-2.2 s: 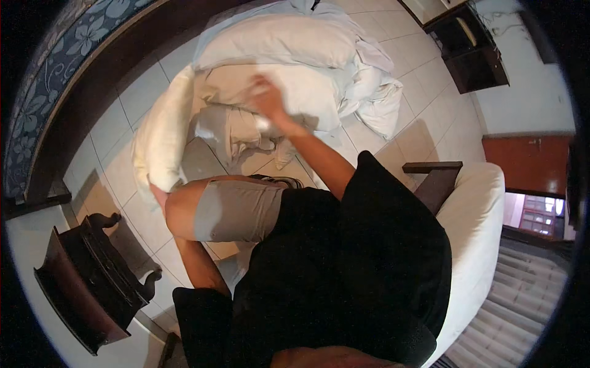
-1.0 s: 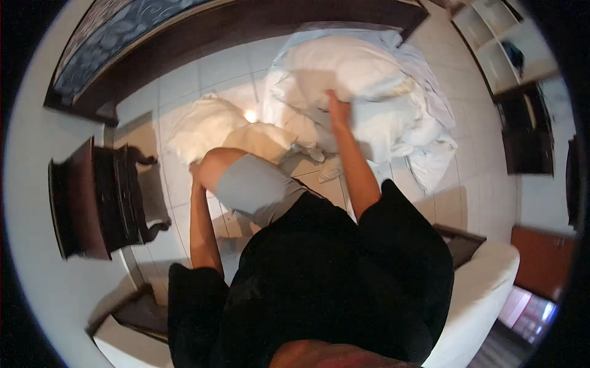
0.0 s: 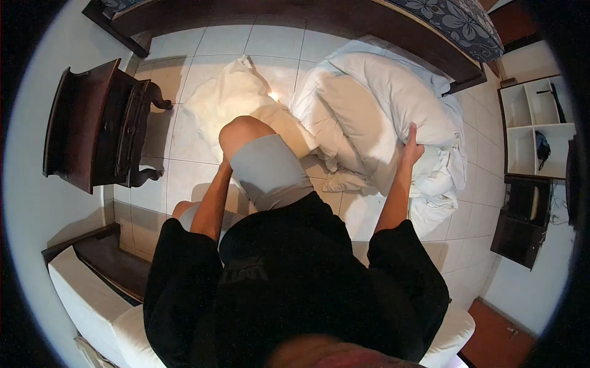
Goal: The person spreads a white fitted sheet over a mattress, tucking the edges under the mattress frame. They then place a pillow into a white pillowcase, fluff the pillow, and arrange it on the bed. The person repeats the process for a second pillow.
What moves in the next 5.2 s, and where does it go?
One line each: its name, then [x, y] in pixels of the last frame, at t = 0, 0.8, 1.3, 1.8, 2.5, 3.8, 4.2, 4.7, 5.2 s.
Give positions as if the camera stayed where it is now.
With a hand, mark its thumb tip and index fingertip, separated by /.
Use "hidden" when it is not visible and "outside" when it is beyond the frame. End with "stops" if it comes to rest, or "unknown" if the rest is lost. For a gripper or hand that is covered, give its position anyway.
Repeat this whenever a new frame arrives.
pale cream pillow: [238, 103] [238, 103] [238, 103] [238, 103] [238, 103] [238, 103] [234, 112] [201, 129] [185, 123]
yellowish pillow: hidden [438, 138] [437, 137] [402, 117] [368, 136] [415, 142] [403, 125] [403, 125] [402, 160]
white pillowcase: [401, 99] [398, 91] [391, 89] [369, 77] [366, 83] [343, 101] [334, 96] [334, 96] [358, 113]
left hand: [243, 147]/[240, 144] [401, 131]/[401, 119] [401, 119]/[397, 116] [359, 73]/[357, 70] [412, 129]/[407, 122] [243, 93]/[240, 87] [242, 150]/[238, 162] [183, 162]/[175, 167] [324, 112]/[317, 99]
right hand: [416, 125]/[414, 129] [398, 136]/[393, 133] [407, 129]/[400, 129] [384, 140]/[379, 149] [374, 145]/[367, 156] [376, 88]/[390, 84] [265, 123]/[272, 110] [301, 106]/[308, 86] [406, 123]/[424, 121]

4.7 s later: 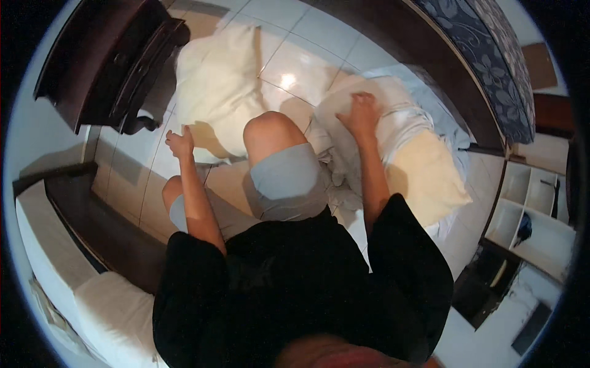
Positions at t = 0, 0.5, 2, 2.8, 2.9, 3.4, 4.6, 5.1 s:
pale cream pillow: [219, 90] [206, 78] [206, 78] [206, 78] [206, 78] hidden hidden hidden
yellowish pillow: [426, 177] [409, 204] hidden hidden hidden outside [132, 355] hidden
white pillowcase: [373, 115] [388, 142] hidden hidden hidden outside outside outside
left hand: [189, 120]/[178, 123] [369, 138]/[364, 118] outside unknown
right hand: [338, 113]/[352, 96] [427, 173]/[442, 177] unknown

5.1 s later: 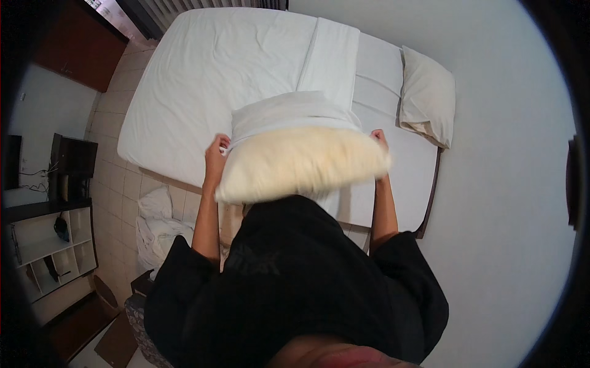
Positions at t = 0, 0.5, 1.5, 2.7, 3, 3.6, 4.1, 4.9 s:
yellowish pillow: [304, 161] [299, 139] [293, 145] [294, 132] [300, 101] [306, 189] [316, 173] [310, 132]
white pillowcase: [290, 112] [288, 103] [284, 100] [282, 95] [296, 69] [297, 129] [295, 126] [291, 102]
left hand: [232, 151]/[228, 146] [221, 128]/[229, 125] [233, 145]/[227, 142] [222, 129]/[217, 131] [217, 119]/[210, 110] [263, 203]/[259, 201] [273, 177]/[267, 172] [233, 123]/[243, 124]
right hand: [361, 143]/[361, 138] [362, 126]/[356, 118] [349, 140]/[353, 137] [355, 114]/[355, 105] [367, 101]/[373, 98] [343, 187]/[346, 187] [307, 170]/[303, 167] [273, 123]/[268, 128]

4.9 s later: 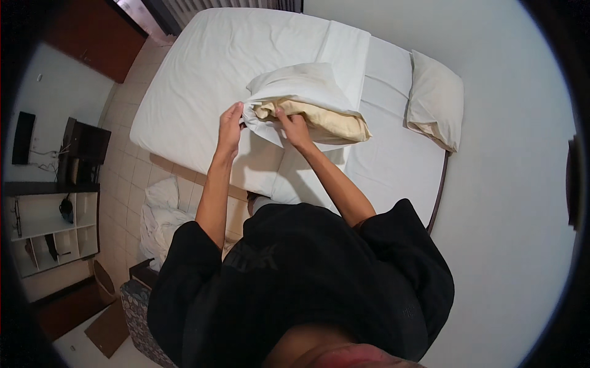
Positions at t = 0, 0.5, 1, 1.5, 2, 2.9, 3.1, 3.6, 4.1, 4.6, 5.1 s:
yellowish pillow: [313, 120] [330, 152] [351, 174] hidden hidden hidden hidden hidden hidden [415, 228] [386, 225]
white pillowcase: [297, 89] [300, 102] [299, 123] [306, 128] [302, 130] [289, 129] [302, 134] [320, 132] [447, 157] [427, 170] [418, 168]
left hand: [240, 105]/[250, 107] [264, 137]/[252, 135] [282, 185]/[273, 181] [303, 191]/[300, 197] [281, 186]/[281, 187] [258, 185]/[264, 186] [253, 173]/[254, 179] [296, 153]/[291, 143] [392, 184]/[395, 181] [370, 179]/[366, 180] [381, 218]/[377, 218]
right hand: [278, 109]/[274, 115] [298, 125]/[299, 123] [337, 167]/[334, 163] [358, 176]/[350, 176] [360, 164]/[351, 161] [352, 172]/[351, 177] [357, 165]/[353, 175] [368, 154]/[370, 154] [476, 176]/[481, 164] [401, 209]/[410, 209] [405, 227]/[401, 230]

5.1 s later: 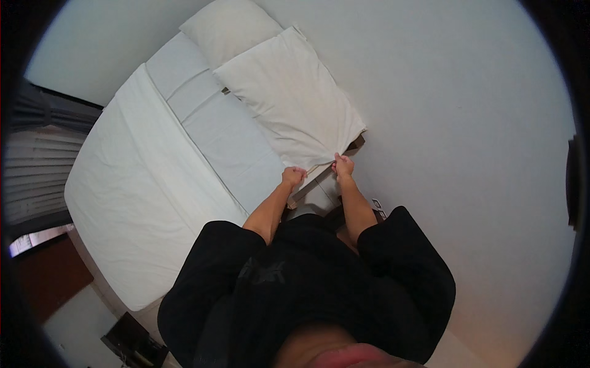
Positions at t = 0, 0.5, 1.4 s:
yellowish pillow: [318, 171] [318, 160] [294, 173]
white pillowcase: [290, 99] [290, 97] [233, 145]
left hand: [306, 172]/[305, 175] [266, 152]/[267, 154] [250, 185]/[228, 187]
right hand: [337, 153]/[337, 158] [330, 120]/[336, 121] [300, 141]/[311, 139]

